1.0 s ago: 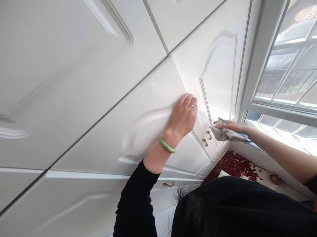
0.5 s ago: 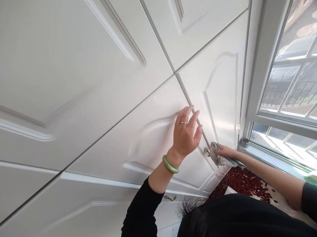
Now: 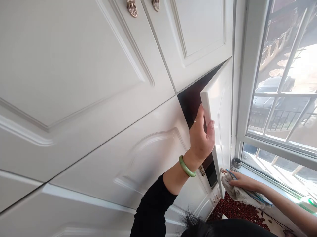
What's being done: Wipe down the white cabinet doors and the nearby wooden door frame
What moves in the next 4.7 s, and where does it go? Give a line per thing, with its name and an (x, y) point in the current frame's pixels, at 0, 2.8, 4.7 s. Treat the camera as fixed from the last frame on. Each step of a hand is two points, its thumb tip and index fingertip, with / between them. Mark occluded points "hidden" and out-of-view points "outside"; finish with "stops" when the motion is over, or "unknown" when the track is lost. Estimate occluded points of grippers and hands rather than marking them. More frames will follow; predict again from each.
grey-white cleaning cloth: (240, 192) (244, 55) hidden
white cabinet door with arched panel: (220, 118) (231, 118) (230, 134)
left hand: (208, 120)/(202, 101) (228, 119)/(230, 96) (216, 106)/(236, 100)
right hand: (231, 183)/(224, 176) (240, 59)/(241, 52) unknown

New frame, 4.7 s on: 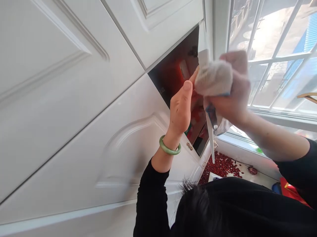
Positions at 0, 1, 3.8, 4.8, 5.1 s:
grey-white cleaning cloth: hidden (204, 141) (195, 151) (218, 87) (224, 72)
white cabinet door with arched panel: (208, 109) (199, 88) (186, 96) stops
left hand: (189, 76)/(210, 69) (182, 80)/(191, 70) (189, 140)/(191, 135) (204, 125)/(203, 122) (211, 130)/(211, 127)

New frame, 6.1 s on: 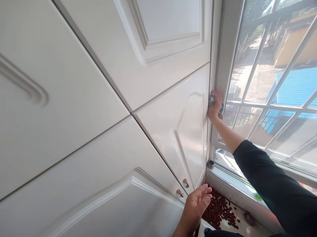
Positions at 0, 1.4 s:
grey-white cleaning cloth: (214, 104) (216, 116)
left hand: (210, 198)/(208, 185) (205, 214)/(205, 202)
right hand: (213, 102)/(211, 92) (212, 115)/(215, 107)

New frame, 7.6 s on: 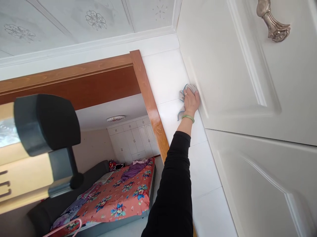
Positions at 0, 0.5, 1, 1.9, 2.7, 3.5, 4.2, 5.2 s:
grey-white cleaning cloth: hidden (195, 120) outside (193, 158) (206, 156) (190, 171) hidden (225, 213)

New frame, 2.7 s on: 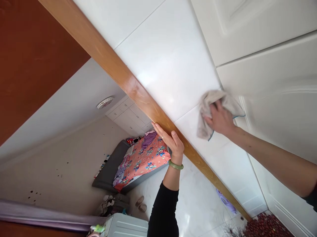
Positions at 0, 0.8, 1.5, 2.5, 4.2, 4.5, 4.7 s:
grey-white cleaning cloth: (215, 111) (199, 133) hidden (242, 158) hidden (228, 154) (228, 154)
left hand: (171, 131)/(154, 123) (172, 132)/(154, 122) (173, 132)/(155, 121) (172, 129)/(152, 122) (177, 142)/(159, 135) (183, 148)/(174, 142) (184, 148)/(178, 141)
right hand: (200, 117)/(203, 107) (184, 141)/(183, 135) unknown

